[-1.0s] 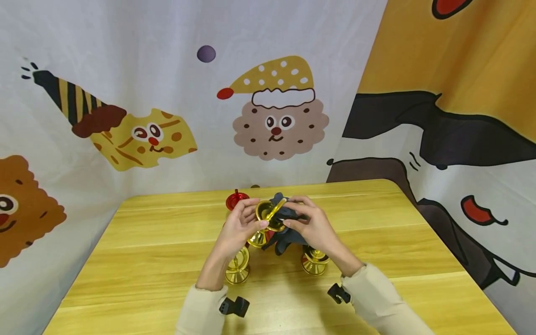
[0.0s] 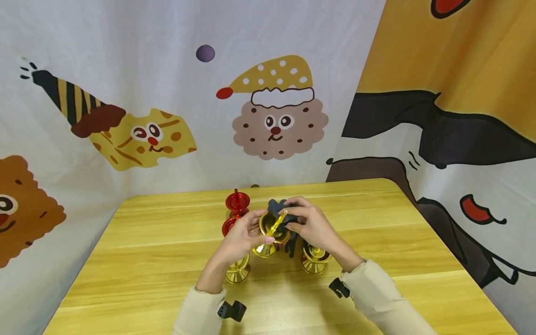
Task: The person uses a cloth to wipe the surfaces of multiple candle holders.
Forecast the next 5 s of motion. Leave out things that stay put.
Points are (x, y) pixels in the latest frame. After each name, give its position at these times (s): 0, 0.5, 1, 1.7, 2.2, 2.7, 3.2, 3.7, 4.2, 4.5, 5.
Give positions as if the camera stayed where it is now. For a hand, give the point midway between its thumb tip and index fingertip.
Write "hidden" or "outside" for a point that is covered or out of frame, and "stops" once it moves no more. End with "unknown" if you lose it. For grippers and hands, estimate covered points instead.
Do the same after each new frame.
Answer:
gold candle holder: (271, 232) (267, 225) (266, 227) (265, 223) (266, 223) (271, 234) (265, 225) (264, 230) (264, 228) (256, 220) (266, 218)
left hand: (272, 224) (267, 215) (268, 220) (266, 214) (268, 217) (269, 226) (263, 213) (270, 222) (267, 218) (255, 203) (263, 208)

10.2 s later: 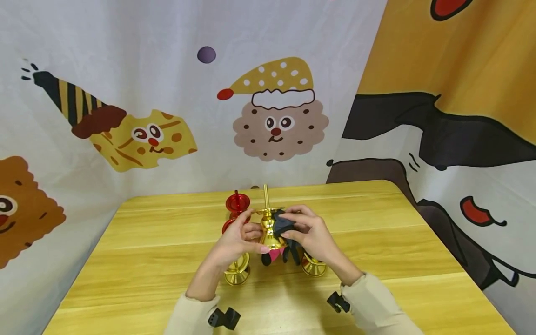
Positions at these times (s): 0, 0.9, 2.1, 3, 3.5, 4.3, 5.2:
gold candle holder: (269, 226) (266, 225) (277, 258) stops
gold candle holder: (236, 266) (236, 266) (236, 266) (236, 266) (236, 266) (236, 262) (244, 230)
dark gray and pink cloth: (286, 235) (287, 231) (331, 211) (330, 212) (330, 213) (329, 214) (316, 206)
left hand: (263, 225) (259, 213) (277, 253) (263, 236) (230, 245) (235, 262) (246, 225)
right hand: (282, 226) (282, 223) (336, 195) (335, 196) (333, 198) (331, 200) (318, 190)

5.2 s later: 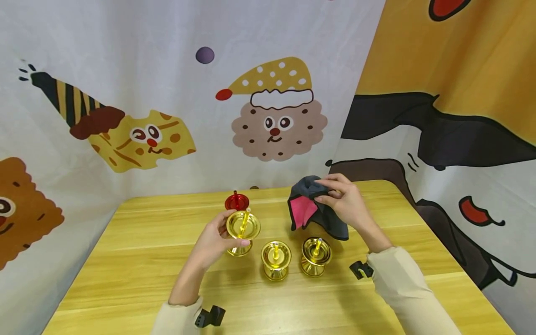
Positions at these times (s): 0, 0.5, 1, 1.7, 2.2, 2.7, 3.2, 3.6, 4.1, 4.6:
gold candle holder: (242, 231) (254, 220) (257, 220) (257, 222) (258, 223) (258, 225) (258, 226) (252, 227) (257, 224) (260, 226)
dark gray and pink cloth: (315, 207) (283, 218) (283, 224) (281, 228) (280, 232) (281, 234) (281, 234) (285, 222) (282, 230) (283, 233)
left hand: (245, 226) (258, 215) (262, 217) (264, 219) (266, 221) (264, 221) (264, 221) (256, 219) (262, 218) (265, 220)
right hand: (317, 191) (283, 208) (272, 219) (270, 222) (270, 226) (268, 229) (270, 226) (278, 214) (266, 226) (267, 228)

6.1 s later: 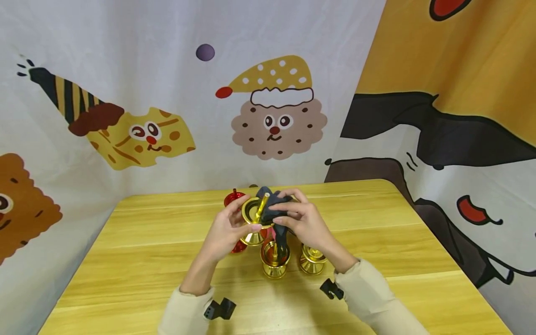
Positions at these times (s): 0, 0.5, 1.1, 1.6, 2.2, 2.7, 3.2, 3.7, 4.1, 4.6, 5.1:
gold candle holder: (255, 218) (251, 214) (255, 214) (255, 214) (257, 217) (254, 215) (257, 218) (255, 219) (261, 228) (253, 220) (254, 217)
left hand: (258, 210) (253, 206) (253, 202) (250, 205) (247, 206) (249, 206) (249, 207) (251, 211) (254, 216) (248, 211) (253, 211)

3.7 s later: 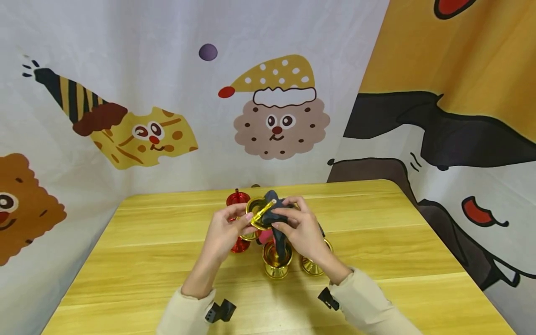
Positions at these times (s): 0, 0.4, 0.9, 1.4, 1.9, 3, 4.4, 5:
gold candle holder: (257, 219) (263, 229) (256, 220) (256, 217) (264, 227) (256, 217) (264, 210) (264, 212)
dark gray and pink cloth: (276, 222) (273, 215) (277, 221) (276, 222) (274, 209) (282, 221) (285, 227) (286, 229)
left hand: (253, 211) (256, 216) (250, 211) (255, 211) (258, 213) (245, 208) (262, 217) (262, 219)
right hand: (273, 219) (276, 214) (272, 220) (272, 220) (276, 210) (279, 210) (282, 210) (284, 212)

